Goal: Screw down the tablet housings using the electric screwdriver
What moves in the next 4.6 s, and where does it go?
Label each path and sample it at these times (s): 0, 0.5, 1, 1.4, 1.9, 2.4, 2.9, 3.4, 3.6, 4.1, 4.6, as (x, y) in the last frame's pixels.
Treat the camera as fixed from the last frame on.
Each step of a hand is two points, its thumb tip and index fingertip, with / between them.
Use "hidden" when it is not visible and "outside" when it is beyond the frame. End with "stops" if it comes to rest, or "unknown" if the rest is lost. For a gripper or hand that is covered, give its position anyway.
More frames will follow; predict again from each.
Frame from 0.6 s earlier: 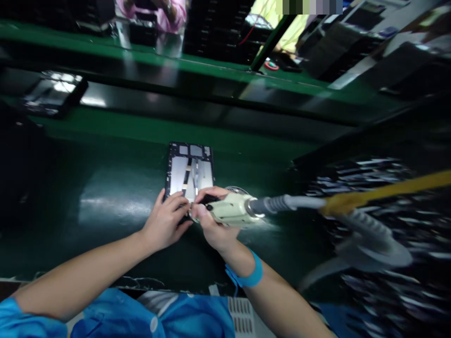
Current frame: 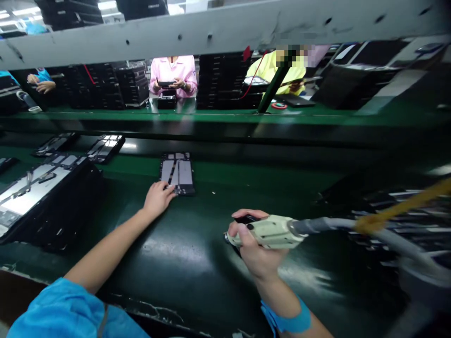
pale green electric screwdriver: (271, 233) (264, 224) (268, 221) (267, 220) (270, 220) (266, 222) (268, 225) (267, 224) (268, 224) (275, 226) (287, 225)
open black tablet housing: (177, 174) (156, 158) stops
open black tablet housing: (35, 188) (35, 188) (45, 186) (37, 185) (188, 232) (200, 242) (199, 243) (200, 243) (200, 243) (198, 242) (201, 212)
left hand: (175, 194)/(176, 190) (156, 188)/(157, 178) (18, 188)/(9, 199) outside/(4, 170) (163, 234)/(161, 220) (211, 255)/(205, 247) (205, 249)/(202, 244) (187, 291)/(197, 285) (189, 293)/(200, 289) (191, 292)/(204, 288) (199, 247)/(203, 244)
right hand: (236, 222)/(246, 213) (237, 217)/(240, 213) (238, 214)/(241, 209) (238, 214)/(241, 209) (245, 215)/(249, 209) (240, 218)/(244, 212) (241, 221)/(246, 214) (240, 221)/(245, 213) (241, 220)/(245, 213) (245, 220)/(250, 213) (254, 217)/(261, 210)

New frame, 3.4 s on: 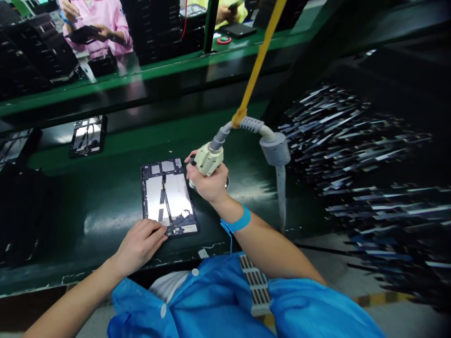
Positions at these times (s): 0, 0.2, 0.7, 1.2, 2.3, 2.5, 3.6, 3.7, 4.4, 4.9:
pale green electric screwdriver: (208, 160) (209, 159) (213, 158) (222, 154) (190, 171) (189, 172) (224, 148) (223, 148) (180, 172) (178, 178)
open black tablet housing: (168, 198) (168, 198) (167, 198) (163, 172) (161, 171) stops
left hand: (163, 237)/(169, 230) (165, 238)/(173, 231) (169, 237)/(177, 230) (169, 201)/(173, 197) (169, 201)/(175, 196) (169, 201)/(175, 196) (168, 203)/(174, 199) (168, 203)/(174, 199) (172, 205)/(173, 195) (171, 206)/(173, 194)
right hand: (187, 165)/(190, 157) (188, 165)/(191, 157) (190, 163)/(194, 155) (199, 158)/(203, 150) (169, 178)/(174, 167) (169, 180)/(173, 167) (205, 150)/(210, 143) (204, 151)/(210, 143) (161, 179)/(163, 167) (158, 187)/(159, 173)

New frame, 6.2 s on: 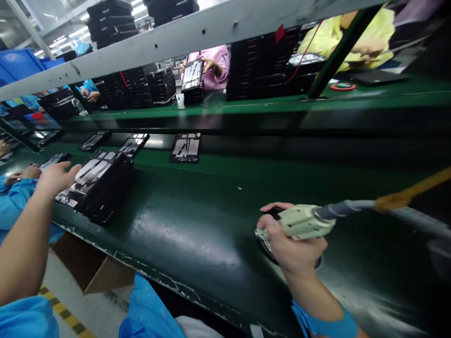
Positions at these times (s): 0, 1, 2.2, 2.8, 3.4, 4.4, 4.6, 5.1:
pale green electric screwdriver: (302, 223) (348, 230) (342, 234) (343, 235) (342, 235) (331, 224) (331, 225) (301, 231)
open black tablet housing: (88, 176) hidden (227, 240) (227, 241) (225, 241) (228, 214) (228, 215) (225, 206)
right hand: (264, 214)/(273, 208) (301, 218)/(310, 211) (295, 223)/(303, 214) (296, 224)/(305, 215) (294, 224)/(304, 214) (289, 215)/(300, 208) (288, 214)/(301, 208) (261, 220)/(272, 211)

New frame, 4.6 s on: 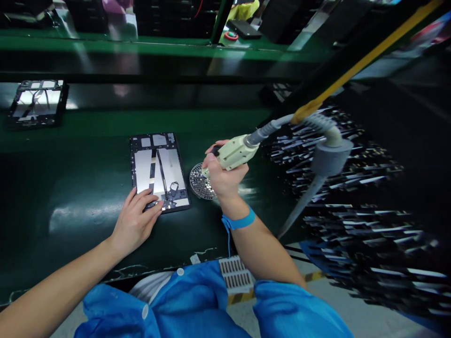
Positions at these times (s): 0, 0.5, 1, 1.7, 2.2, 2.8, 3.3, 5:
pale green electric screwdriver: (235, 153) (220, 169) (197, 176) (240, 144) (238, 144) (191, 176) (187, 186) (237, 152)
open black tablet housing: (159, 173) (151, 165) (152, 164) (157, 166) (156, 165) (148, 166) (149, 162) (73, 100)
left hand: (155, 211)/(163, 205) (159, 199)/(165, 194) (158, 200)/(166, 196) (160, 203)/(164, 195) (160, 203)/(165, 195) (163, 206)/(166, 193) (163, 202)/(165, 194) outside
right hand: (207, 154)/(215, 145) (187, 169)/(195, 157) (165, 182)/(171, 168) (214, 144)/(221, 137) (214, 145)/(222, 137) (159, 182)/(165, 168) (154, 191)/(160, 174) (204, 151)/(210, 144)

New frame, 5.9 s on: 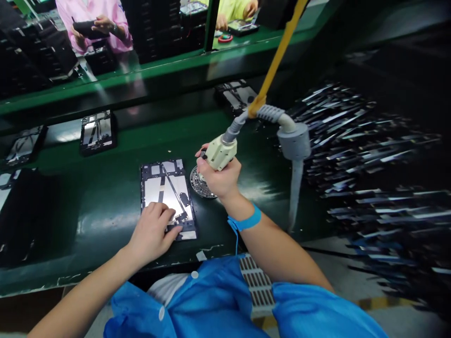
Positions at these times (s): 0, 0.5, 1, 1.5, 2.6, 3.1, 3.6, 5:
pale green electric screwdriver: (220, 153) (217, 154) (217, 153) (219, 153) (222, 146) (220, 145) (192, 170) (227, 141)
open black tablet housing: (167, 199) (167, 199) (168, 199) (168, 199) (159, 169) (158, 168) (152, 165) (155, 165)
left hand: (177, 224)/(175, 214) (181, 218)/(182, 212) (172, 227)/(176, 226) (164, 241)/(172, 235) (165, 204)/(171, 199) (165, 204)/(172, 198) stops
right hand: (198, 159)/(201, 152) (197, 159)/(199, 153) (197, 160)/(200, 153) (198, 161)/(200, 153) (200, 150)/(204, 143) (199, 149)/(205, 142) (168, 178)/(171, 166) (204, 146)/(212, 139)

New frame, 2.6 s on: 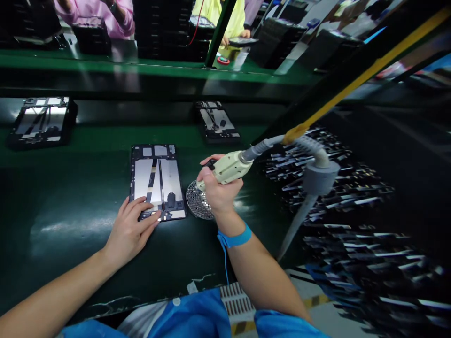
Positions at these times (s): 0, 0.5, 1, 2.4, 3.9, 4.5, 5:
pale green electric screwdriver: (230, 167) (228, 166) (201, 193) (233, 163) (224, 196) (244, 185) (247, 183)
open black tablet housing: (156, 182) (155, 181) (146, 178) (153, 178) (114, 170) (74, 111) (74, 111)
open black tablet housing: (216, 121) (216, 121) (216, 121) (216, 121) (216, 121) (216, 121) (174, 119)
left hand: (152, 220)/(160, 215) (152, 219)/(161, 214) (157, 214)/(164, 210) (154, 216)/(162, 211) (128, 201)/(129, 191) (151, 137)/(146, 138) (164, 117)/(157, 118)
right hand: (204, 167)/(210, 160) (204, 165)/(211, 159) (168, 196)/(174, 183) (207, 162)/(216, 156) (183, 193)/(193, 178) (213, 183)/(221, 172) (215, 180)/(221, 172)

